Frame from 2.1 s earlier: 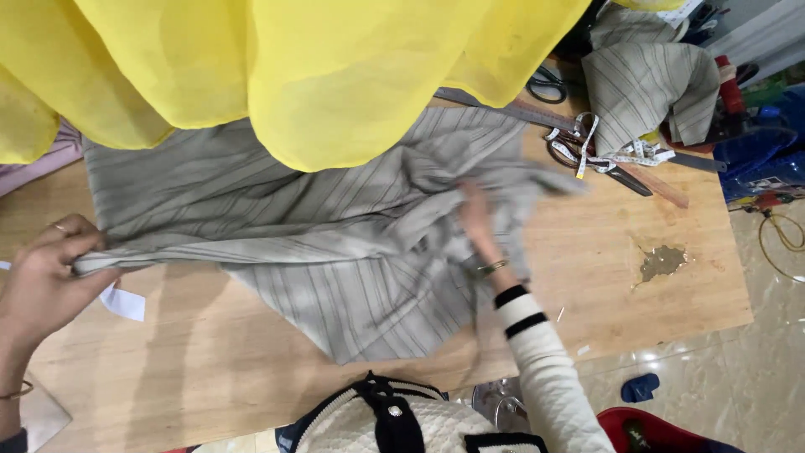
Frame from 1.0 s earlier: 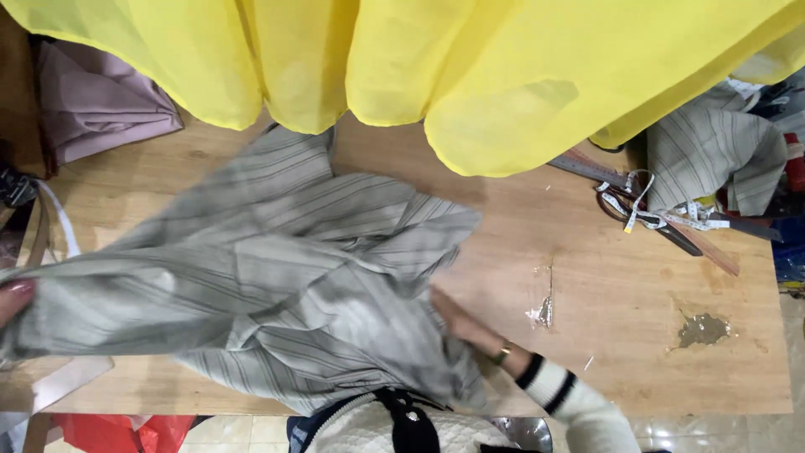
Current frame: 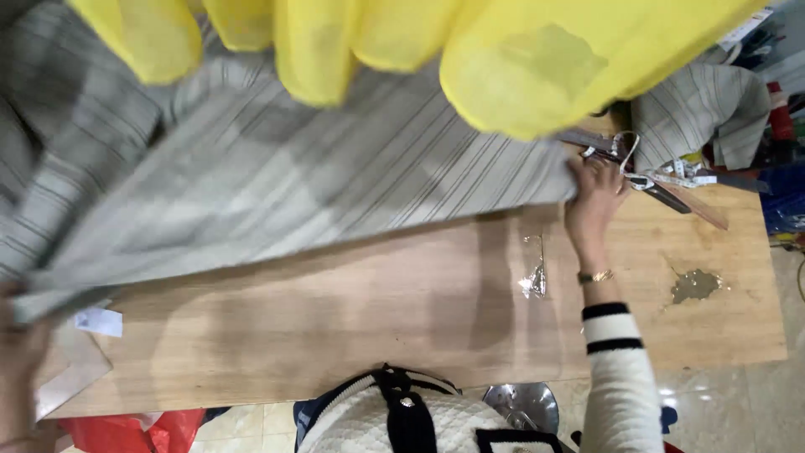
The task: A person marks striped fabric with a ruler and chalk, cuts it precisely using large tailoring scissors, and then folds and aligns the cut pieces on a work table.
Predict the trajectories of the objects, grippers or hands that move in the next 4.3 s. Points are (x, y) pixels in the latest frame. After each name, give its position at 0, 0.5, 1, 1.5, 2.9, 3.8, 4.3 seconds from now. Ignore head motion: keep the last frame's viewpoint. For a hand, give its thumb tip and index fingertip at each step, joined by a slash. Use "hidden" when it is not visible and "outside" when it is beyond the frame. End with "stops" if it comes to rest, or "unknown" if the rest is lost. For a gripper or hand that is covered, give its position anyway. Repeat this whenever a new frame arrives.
large gray striped fabric: (277, 170) (289, 191) (290, 199) (322, 239) (293, 199) (260, 203) (274, 192)
left hand: (60, 308)/(25, 276) (176, 360)/(153, 325) (212, 307)/(196, 286) (125, 359)/(132, 375) (233, 309)/(205, 298) (247, 275)/(224, 261) (263, 161)/(225, 143)
right hand: (580, 197)/(569, 160) (587, 261)/(588, 237) (585, 233)/(587, 229) (724, 346)/(728, 348) (573, 244)/(582, 230) (411, 347)/(409, 346) (440, 207)/(448, 186)

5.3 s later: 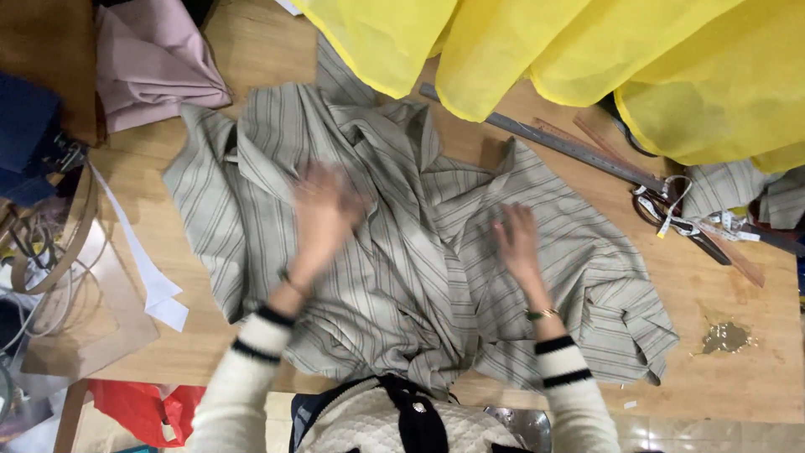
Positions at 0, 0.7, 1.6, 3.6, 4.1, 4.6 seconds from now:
large gray striped fabric: (409, 252) (364, 254) (368, 235) (416, 119) (418, 148) (435, 168)
left hand: (362, 201)/(342, 165) (74, 300)/(56, 317) (127, 72)/(119, 61) unknown
right hand: (496, 224)/(501, 207) (561, 185)/(563, 183) (561, 132)/(563, 135) outside (710, 299)/(706, 290) (655, 332)/(666, 323)

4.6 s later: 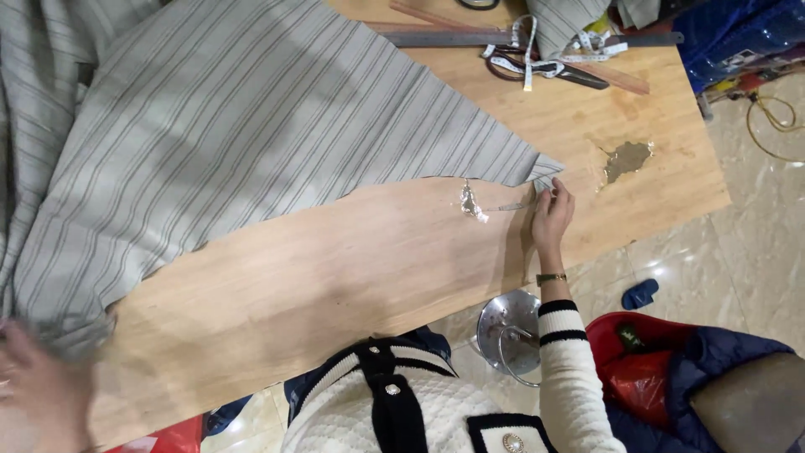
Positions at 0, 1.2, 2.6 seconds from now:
large gray striped fabric: (226, 132) (263, 175) (270, 214)
left hand: (103, 342)/(5, 326) (253, 291)/(222, 272) (295, 313)/(276, 291)
right hand: (548, 190)/(556, 177) (386, 174)/(382, 162) (554, 190)/(569, 176)

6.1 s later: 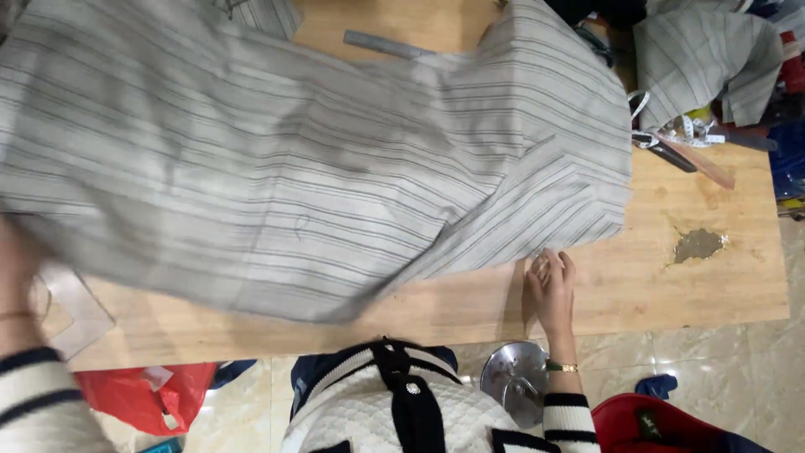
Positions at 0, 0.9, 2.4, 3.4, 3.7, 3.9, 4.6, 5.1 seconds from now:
large gray striped fabric: (314, 164) (319, 194) (406, 190) (378, 180) (378, 182) (371, 183) (353, 232) (255, 226)
left hand: (43, 241)/(1, 189) (164, 282)/(126, 259) (454, 296)/(463, 281) (342, 237)/(339, 238) (342, 231)/(338, 233) (346, 236)/(341, 237) (335, 277)/(326, 263) (88, 331)/(77, 317)
right hand: (530, 275)/(545, 250) (419, 263)/(419, 236) (525, 281)/(528, 274) (593, 205)/(597, 209) (596, 199)/(600, 206) (597, 198)/(596, 205) (385, 191)/(382, 166) (415, 297)/(408, 298)

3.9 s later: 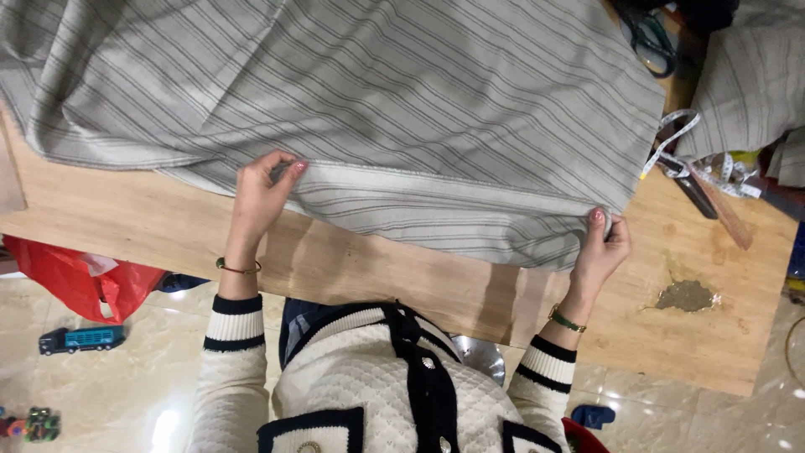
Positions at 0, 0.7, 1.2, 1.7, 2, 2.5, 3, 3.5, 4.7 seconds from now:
large gray striped fabric: (352, 113) (319, 163) (214, 125) (228, 160) (210, 141) (237, 162) (261, 156) (245, 134) (339, 157)
left hand: (307, 164)/(303, 164) (284, 206)/(280, 188) outside (145, 62)/(79, 15) (176, 72)/(148, 44) (159, 135)/(149, 130) (109, 43)/(107, 44) outside (139, 168)/(148, 170)
right hand: (597, 207)/(593, 215) (368, 129)/(372, 99) (370, 254)/(363, 254) (237, 92)/(264, 74) (242, 257)/(227, 261) (263, 63)/(257, 17) (349, 84)/(367, 47) (373, 97)/(393, 64) (552, 131)/(556, 131)

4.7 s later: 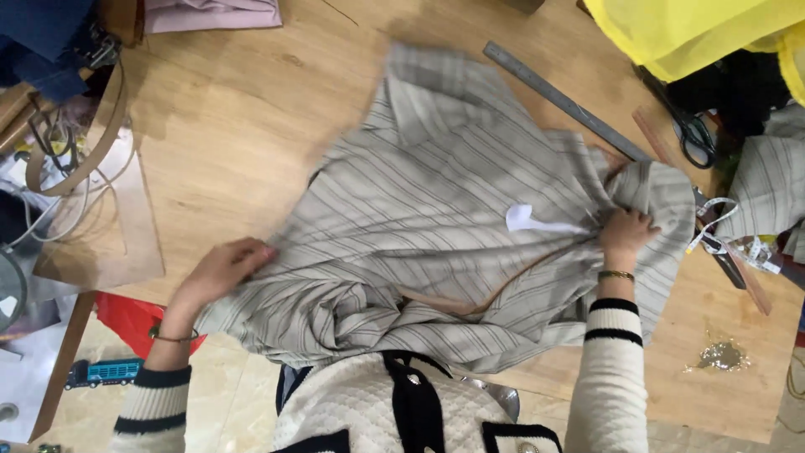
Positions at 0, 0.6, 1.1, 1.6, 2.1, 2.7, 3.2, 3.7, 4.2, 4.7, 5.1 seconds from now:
large gray striped fabric: (434, 233) (425, 231) (342, 168) (401, 237) (418, 242) (417, 286) (405, 283) (411, 239) (479, 276) (439, 193) (339, 109)
left hand: (275, 249)/(272, 245) (328, 136)/(325, 133) outside (314, 292)/(320, 284) (315, 297)/(321, 293) (206, 191)/(202, 211) (204, 158)/(202, 168) (431, 288)/(432, 293) (321, 200)/(308, 201) unknown
right hand: (612, 214)/(614, 213) (459, 110)/(458, 97) (600, 25)/(602, 9) (541, 225)/(542, 216) (531, 266)/(533, 248) (534, 201)/(538, 220) (532, 167)/(536, 188) (415, 294)/(404, 288) outside (721, 164)/(735, 155) unknown

